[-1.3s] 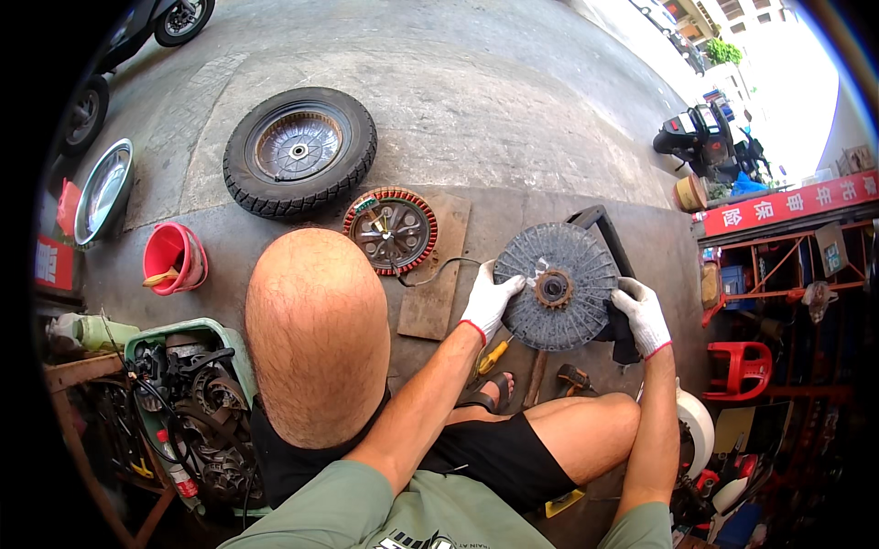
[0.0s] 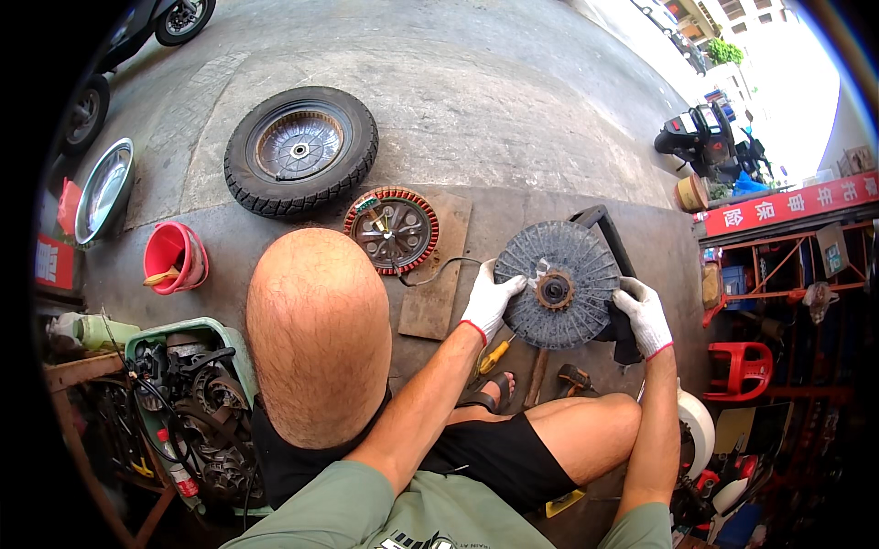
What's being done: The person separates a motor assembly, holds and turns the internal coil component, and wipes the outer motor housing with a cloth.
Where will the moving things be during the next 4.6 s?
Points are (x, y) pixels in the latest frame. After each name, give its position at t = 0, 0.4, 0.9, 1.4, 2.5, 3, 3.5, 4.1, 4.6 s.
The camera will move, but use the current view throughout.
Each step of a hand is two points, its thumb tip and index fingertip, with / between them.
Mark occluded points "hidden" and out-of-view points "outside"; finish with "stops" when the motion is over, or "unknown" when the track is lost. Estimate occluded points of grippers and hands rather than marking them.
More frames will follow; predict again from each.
grey ribbed motor cover with sprocket: (555, 285) (556, 285) (555, 282) (556, 283) (557, 287) (556, 287) (555, 287) (557, 291) (589, 284)
left hand: (525, 278)/(505, 259) (526, 278)/(506, 259) (528, 279)/(506, 255) (528, 278)/(505, 254) (524, 276)/(507, 259) (524, 277)/(507, 259) (524, 277)/(506, 259) (516, 288)/(503, 273) (495, 303)/(490, 295)

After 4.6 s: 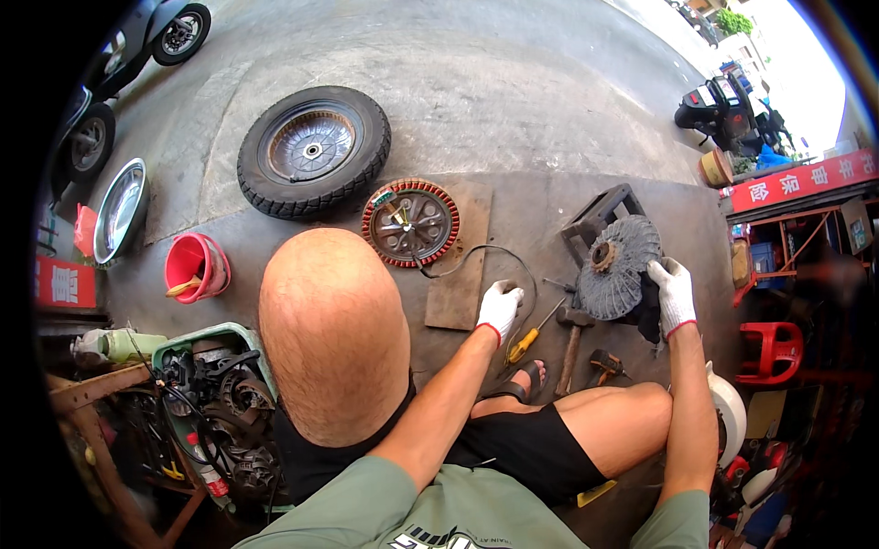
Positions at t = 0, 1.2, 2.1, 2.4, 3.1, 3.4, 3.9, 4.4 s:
grey ribbed motor cover with sprocket: (615, 266) (660, 268) (648, 380) (616, 326) (581, 313) (577, 319) stops
black cloth: (646, 313) (679, 318) (606, 411) hidden hidden hidden hidden (543, 305)
left hand: (520, 290)/(516, 282) (510, 298)/(505, 290) (480, 310)/(478, 302) (494, 321)/(487, 314) (537, 284)/(531, 269) (601, 288)/(598, 266) (515, 411)/(516, 393) (512, 346)/(507, 335)
right hand: (650, 264)/(647, 262) (692, 273)/(687, 273) (630, 389)/(624, 382) (599, 378)/(591, 369) (588, 360)/(584, 353) (588, 354)/(584, 348) (598, 339)/(594, 330) (534, 288)/(526, 273)

